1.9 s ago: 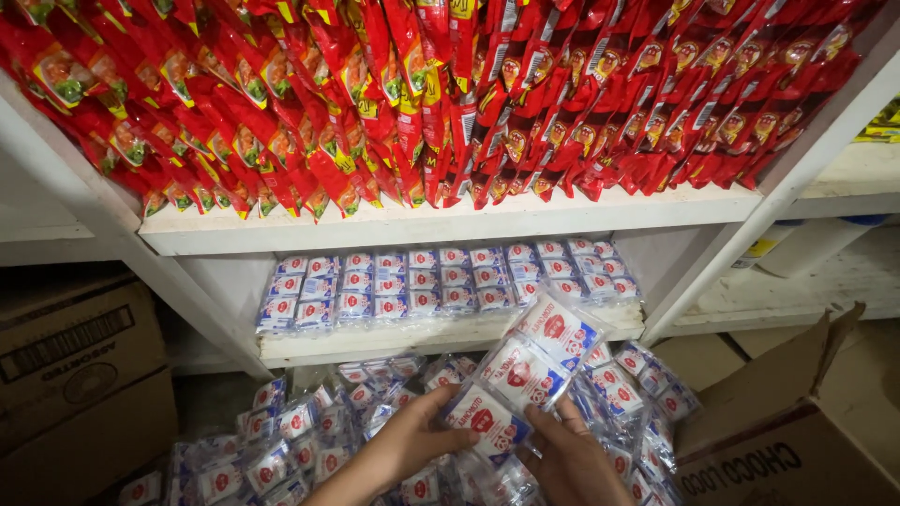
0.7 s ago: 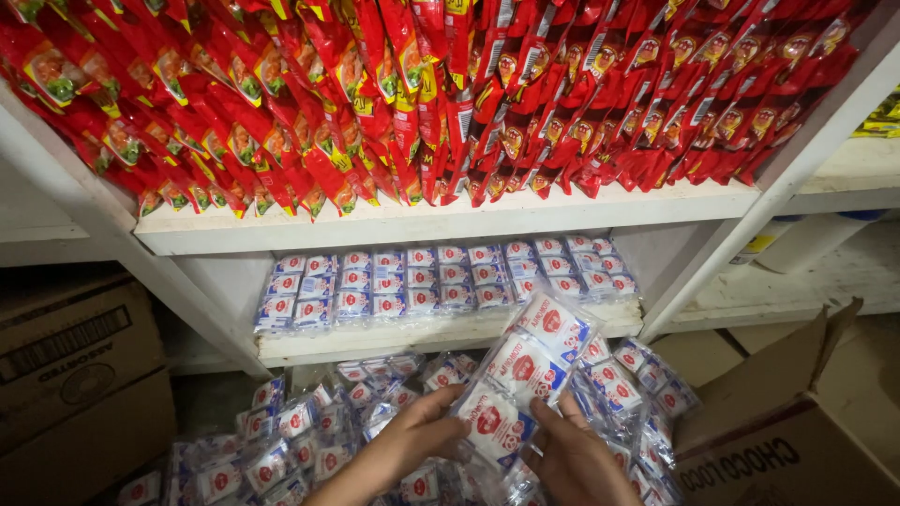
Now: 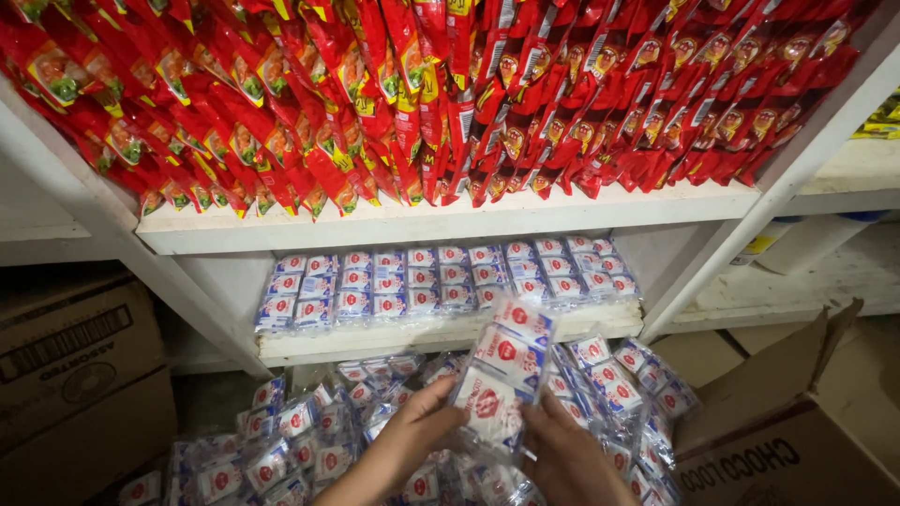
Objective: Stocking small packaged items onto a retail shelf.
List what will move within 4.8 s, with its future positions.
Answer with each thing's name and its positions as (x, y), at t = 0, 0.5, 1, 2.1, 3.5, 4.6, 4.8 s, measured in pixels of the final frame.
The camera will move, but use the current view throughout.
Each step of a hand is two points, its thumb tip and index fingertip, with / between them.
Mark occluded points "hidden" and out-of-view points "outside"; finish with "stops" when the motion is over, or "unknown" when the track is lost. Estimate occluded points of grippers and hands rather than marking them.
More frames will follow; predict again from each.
clear pack of white-and-blue seasoning sachets: (506, 360) (501, 369) (480, 382) (496, 403) (492, 408) stops
left hand: (465, 414)/(484, 389) (467, 396)/(481, 386) (461, 398)/(471, 368) (476, 421)/(473, 378) (478, 418)/(472, 390) (478, 408)/(483, 384) (477, 406)/(483, 384)
right hand: (530, 402)/(517, 385) (514, 417)/(515, 386) (498, 438)/(496, 386) (520, 408)/(499, 400) (512, 409)/(497, 407) stops

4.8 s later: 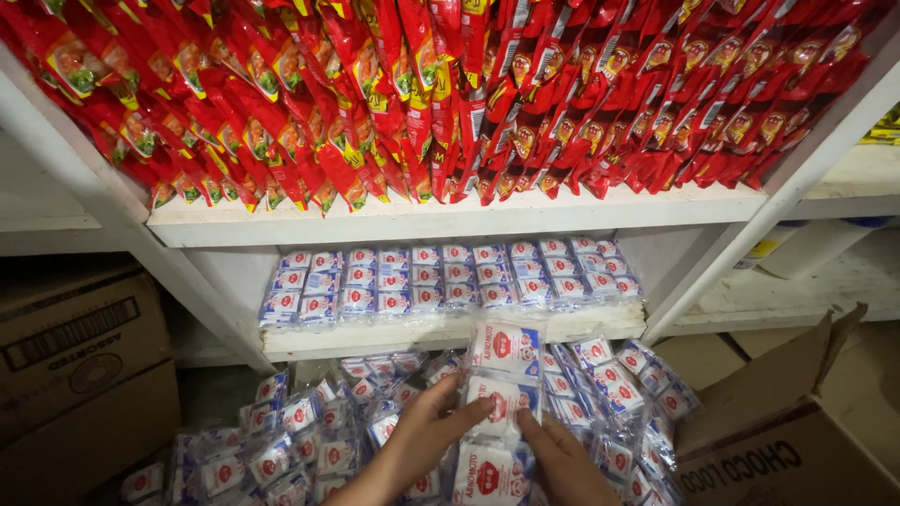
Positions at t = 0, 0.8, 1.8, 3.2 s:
clear pack of white-and-blue seasoning sachets: (499, 409) (526, 326) (636, 278) (629, 262)
left hand: (486, 406)/(492, 384) (515, 330)/(500, 321) (600, 307)/(603, 276) (584, 342)/(586, 311)
right hand: (524, 414)/(503, 410) (567, 389)/(564, 385) (620, 302)/(629, 301) (595, 396)/(618, 354)

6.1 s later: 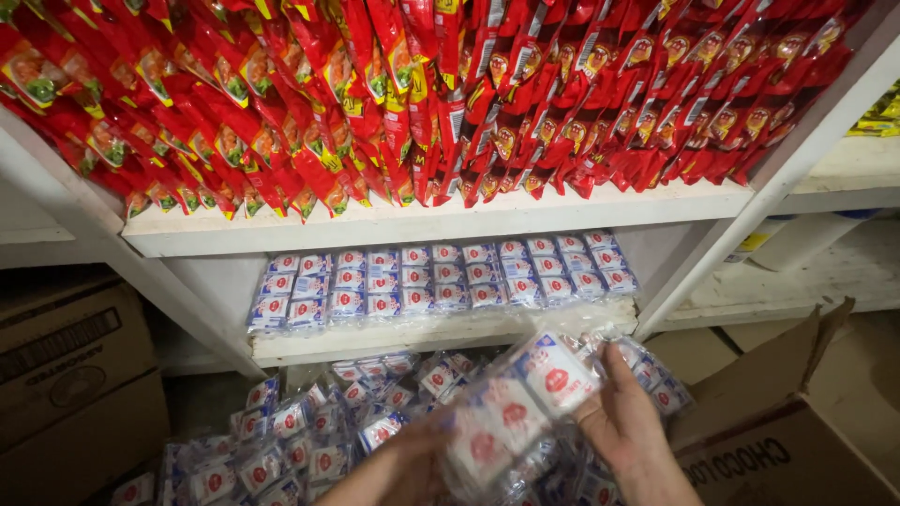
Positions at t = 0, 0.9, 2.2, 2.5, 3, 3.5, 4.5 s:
clear pack of white-and-blue seasoning sachets: (517, 409) (449, 425) (443, 469) (452, 467) (508, 372) (482, 384) (260, 305)
left hand: (440, 419)/(468, 405) (397, 385)/(416, 382) (405, 396)/(415, 391) (393, 381)/(409, 380) (466, 466)/(475, 426) (458, 440)/(467, 419) (244, 338)/(228, 311)
right hand: (613, 348)/(589, 344) (499, 430)/(508, 368) (460, 475)/(455, 455) (468, 463)/(461, 449) (529, 380)/(510, 370) (499, 399)/(480, 393) (260, 342)/(275, 310)

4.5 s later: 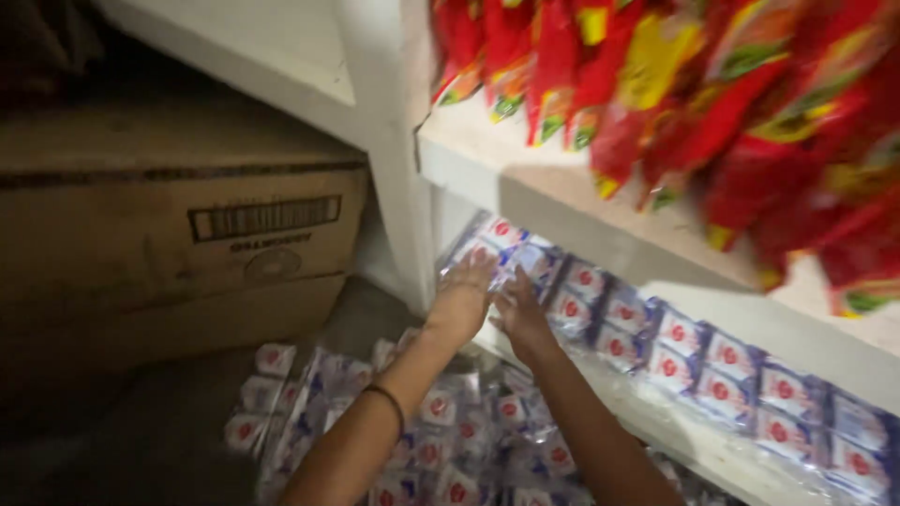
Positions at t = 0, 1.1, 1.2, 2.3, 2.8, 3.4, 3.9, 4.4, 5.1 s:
clear pack of white-and-blue seasoning sachets: (485, 246) (494, 227) stops
clear pack of white-and-blue seasoning sachets: hidden (455, 400) (456, 394) outside outside outside outside outside outside
left hand: (486, 288)/(485, 253) (447, 425)/(447, 375) (448, 420)/(455, 374) outside outside outside outside outside outside
right hand: (496, 299)/(518, 270) (455, 394)/(468, 374) (458, 397)/(468, 381) outside outside outside outside outside outside

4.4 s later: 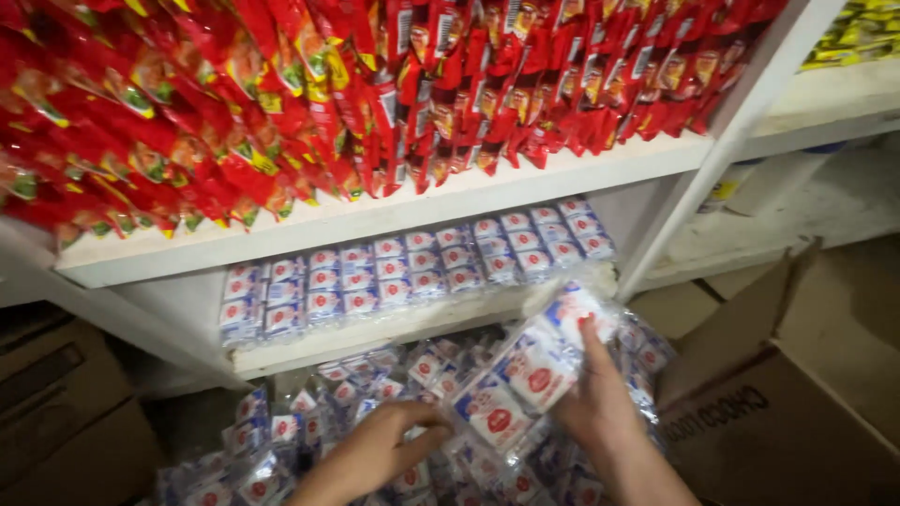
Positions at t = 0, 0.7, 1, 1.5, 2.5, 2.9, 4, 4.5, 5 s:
clear pack of white-and-blue seasoning sachets: (537, 375) (478, 420) (472, 423) (473, 466) (468, 446) (468, 444) (379, 387) (284, 322) (275, 304)
left hand: (440, 432)/(444, 423) (433, 365)/(446, 364) (403, 363)/(429, 368) (453, 414)/(465, 414) (436, 406)/(449, 399) (395, 370)/(404, 365) (327, 387)/(353, 389) (271, 361)/(242, 339) (260, 398)/(248, 367)
right hand: (589, 324)/(556, 319) (479, 402)/(465, 404) (477, 395)/(464, 408) (472, 434)/(483, 445) (494, 465)/(493, 415) (501, 473)/(489, 439) unknown

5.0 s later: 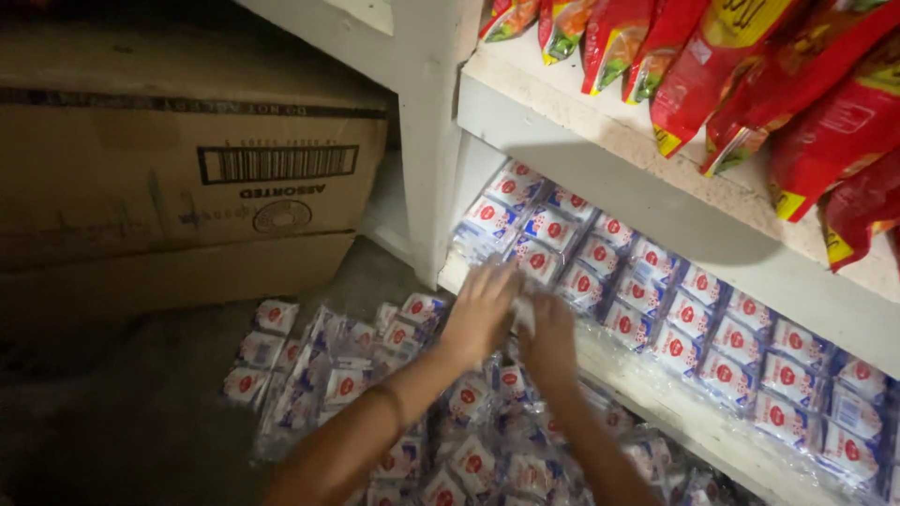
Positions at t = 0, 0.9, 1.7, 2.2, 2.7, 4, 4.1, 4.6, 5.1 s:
clear pack of white-and-blue seasoning sachets: hidden (625, 475) outside outside outside outside outside outside outside
left hand: (501, 308)/(515, 273) (576, 460)/(593, 419) outside outside outside (869, 471)/outside (876, 452)/outside outside outside
right hand: (518, 326)/(524, 295) (640, 496)/(642, 472) outside outside outside outside outside outside outside

